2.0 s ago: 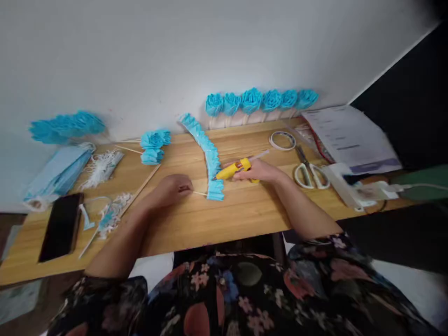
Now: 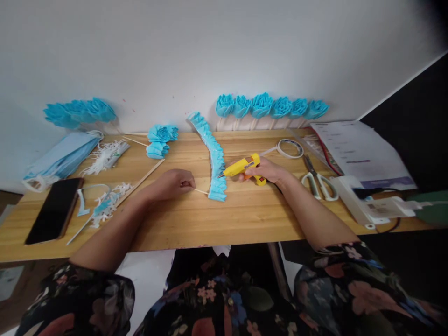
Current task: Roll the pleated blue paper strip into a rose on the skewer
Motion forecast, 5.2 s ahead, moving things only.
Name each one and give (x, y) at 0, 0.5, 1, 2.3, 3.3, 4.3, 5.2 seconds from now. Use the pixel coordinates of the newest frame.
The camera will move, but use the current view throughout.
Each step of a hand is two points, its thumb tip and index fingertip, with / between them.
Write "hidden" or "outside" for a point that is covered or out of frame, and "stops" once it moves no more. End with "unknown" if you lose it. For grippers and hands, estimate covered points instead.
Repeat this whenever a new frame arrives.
yellow hot glue gun: (243, 166) (243, 170) (243, 170) (243, 171) (242, 171) (241, 176) (244, 171)
right hand: (244, 175)/(236, 173) (245, 176)/(235, 178) (244, 176)/(236, 179) (242, 179)/(234, 177) (243, 180)/(237, 180) (238, 186)/(229, 180) (237, 181)/(228, 172)

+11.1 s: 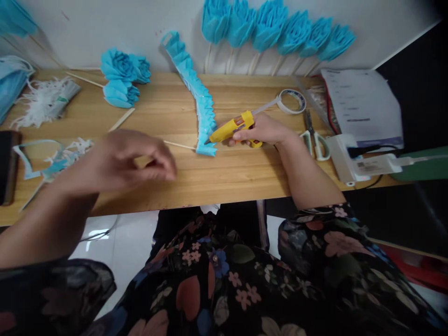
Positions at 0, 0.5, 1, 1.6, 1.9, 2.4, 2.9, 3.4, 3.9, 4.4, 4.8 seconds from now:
yellow hot glue gun: (234, 127) (232, 127) (241, 101) (244, 81) (240, 107) (230, 122) (233, 115) (232, 119) (229, 123) (232, 121) (229, 124)
left hand: (177, 168)/(172, 166) (177, 142)/(172, 147) (170, 140)/(167, 146) (173, 136)/(172, 141) (176, 136)/(175, 143) stops
right hand: (226, 140)/(227, 137) (227, 140)/(227, 140) (231, 107)/(235, 113) (234, 92)/(236, 101) (235, 118)/(235, 126) (226, 138)/(230, 136) (229, 136)/(227, 131) (231, 136)/(227, 136) (227, 139)/(224, 139) (231, 137)/(227, 136) (228, 139)/(223, 137)

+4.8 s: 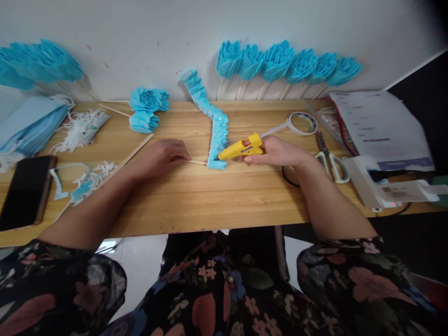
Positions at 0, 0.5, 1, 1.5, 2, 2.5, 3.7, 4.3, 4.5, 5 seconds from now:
yellow hot glue gun: (242, 147) (243, 146) (242, 146) (242, 147) (245, 141) (240, 147) (249, 141) (239, 144) (251, 133) (240, 147)
right hand: (241, 163)/(235, 158) (241, 161)/(237, 158) (240, 162)/(236, 157) (240, 162)/(238, 159) (241, 156)/(241, 154) (237, 161)/(238, 159) (247, 155)/(252, 158) (237, 156)/(245, 155) (244, 148)/(250, 150) (238, 160)/(247, 158)

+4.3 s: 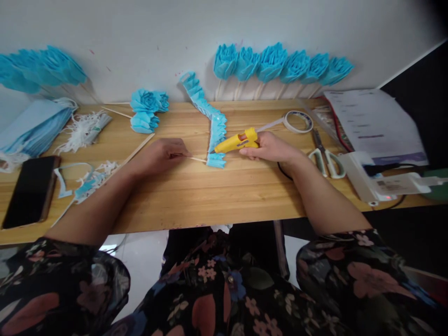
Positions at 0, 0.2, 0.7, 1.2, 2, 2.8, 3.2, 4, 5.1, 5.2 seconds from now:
yellow hot glue gun: (237, 142) (248, 131) (238, 145) (243, 139) (247, 135) (248, 131) (243, 139) (245, 137) (244, 135) (246, 133)
right hand: (235, 153)/(243, 153) (242, 146)/(248, 148) (236, 157)/(245, 156) (240, 152)/(245, 151) (242, 149)/(251, 148) (242, 146)/(249, 146) (238, 153)/(253, 153) (241, 152)/(255, 153) (239, 150)/(249, 150) (241, 149)/(252, 149)

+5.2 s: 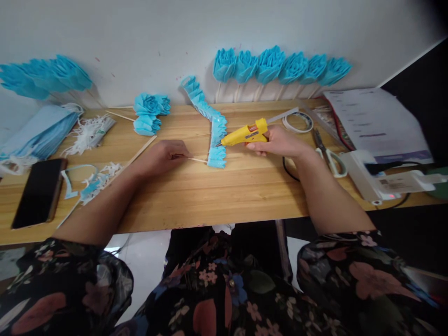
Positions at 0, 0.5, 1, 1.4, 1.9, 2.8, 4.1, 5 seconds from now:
yellow hot glue gun: (246, 133) (241, 140) (243, 136) (239, 142) (239, 142) (245, 141) (243, 131) (240, 133)
right hand: (241, 149)/(252, 149) (237, 153)/(248, 152) (239, 151)/(251, 151) (235, 155)/(248, 154) (236, 157)/(244, 155) (242, 156)/(252, 154) (239, 143)/(251, 149) (237, 145)/(248, 151)

